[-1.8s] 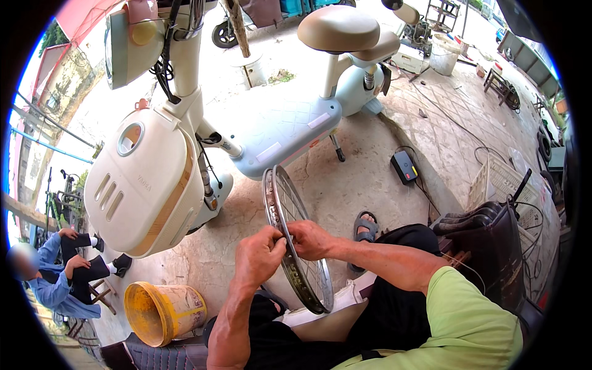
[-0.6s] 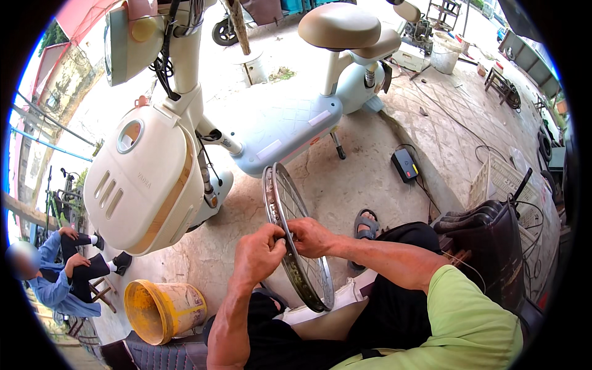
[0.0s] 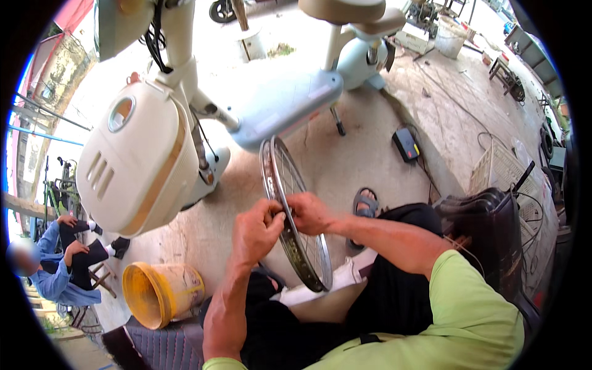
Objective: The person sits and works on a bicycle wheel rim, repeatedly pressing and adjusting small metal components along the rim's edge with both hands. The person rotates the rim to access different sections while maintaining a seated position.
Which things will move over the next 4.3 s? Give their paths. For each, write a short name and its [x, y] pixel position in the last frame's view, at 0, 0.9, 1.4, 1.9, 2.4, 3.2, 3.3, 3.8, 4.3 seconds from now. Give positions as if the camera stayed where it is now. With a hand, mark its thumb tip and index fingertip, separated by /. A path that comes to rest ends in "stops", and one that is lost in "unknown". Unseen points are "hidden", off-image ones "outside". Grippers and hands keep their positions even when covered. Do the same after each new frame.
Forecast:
left hand: [281, 216]/[278, 212] [282, 217]/[279, 211] [244, 196]/[251, 198] [265, 190]/[264, 203] stops
right hand: [282, 220]/[276, 210] [281, 220]/[276, 211] [285, 218]/[280, 212] [287, 201]/[283, 192] [284, 201]/[281, 195] stops

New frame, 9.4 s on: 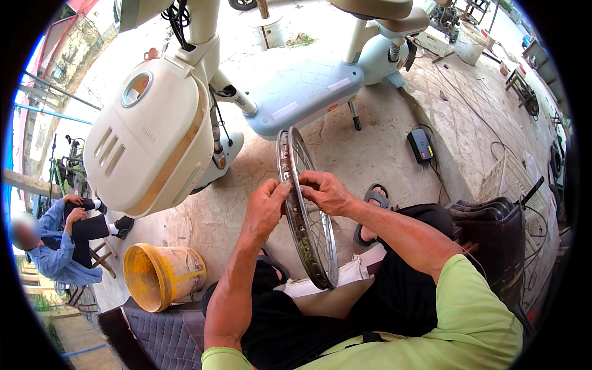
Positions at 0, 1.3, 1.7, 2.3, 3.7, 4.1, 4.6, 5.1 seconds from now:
left hand: [286, 181]/[287, 192] [270, 179]/[272, 184] [288, 193]/[287, 185] [287, 192]/[284, 186] [162, 169]/[159, 153] [155, 173]/[152, 153] [152, 179]/[144, 158] [294, 171]/[292, 164]

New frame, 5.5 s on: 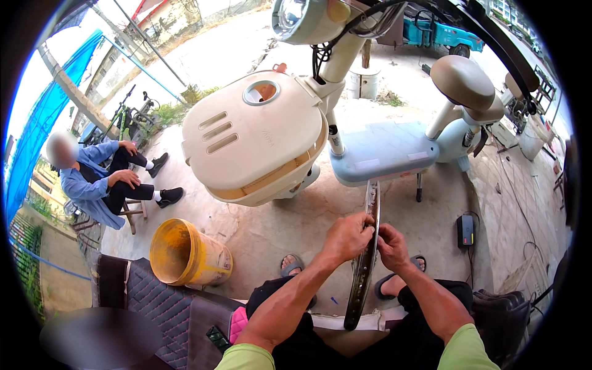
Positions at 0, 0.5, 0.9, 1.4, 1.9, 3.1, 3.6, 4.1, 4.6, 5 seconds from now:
left hand: [370, 228]/[371, 223] [374, 231]/[374, 228] [374, 232]/[374, 227] [374, 233]/[373, 228] [372, 234]/[372, 228] [372, 233]/[370, 228] [371, 233]/[370, 225] [373, 233]/[372, 227] [353, 206]/[353, 213] [373, 220]/[366, 230]
right hand: [373, 234]/[370, 231] [375, 235]/[371, 231] [374, 237]/[371, 233] [373, 237]/[369, 231] [371, 239]/[367, 232] [369, 241]/[365, 231] [369, 241]/[366, 232] [370, 240]/[367, 233] [370, 241]/[367, 235] [379, 225]/[378, 219]

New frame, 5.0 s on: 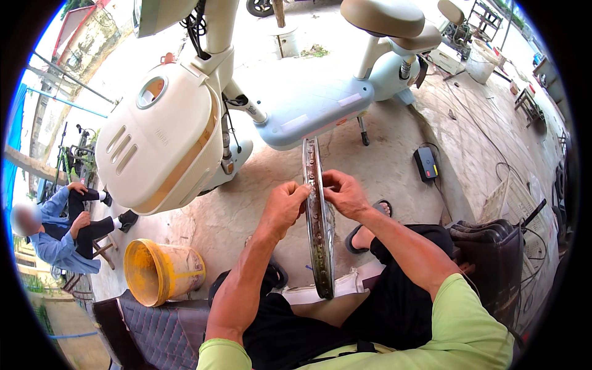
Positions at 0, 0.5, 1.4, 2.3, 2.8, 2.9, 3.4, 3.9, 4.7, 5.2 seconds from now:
spoked metal bicycle wheel rim: [319, 217] [320, 217] [320, 210] [317, 213] [324, 211] [328, 212] [331, 213] [324, 211] stops
left hand: [308, 184]/[304, 197] [308, 184]/[306, 199] [318, 203]/[313, 218] [308, 194]/[298, 209] [304, 193]/[293, 208] stops
right hand: [318, 186]/[316, 179] [311, 182]/[311, 181] [315, 199]/[319, 194] [311, 206]/[310, 198] [308, 204]/[305, 195] stops

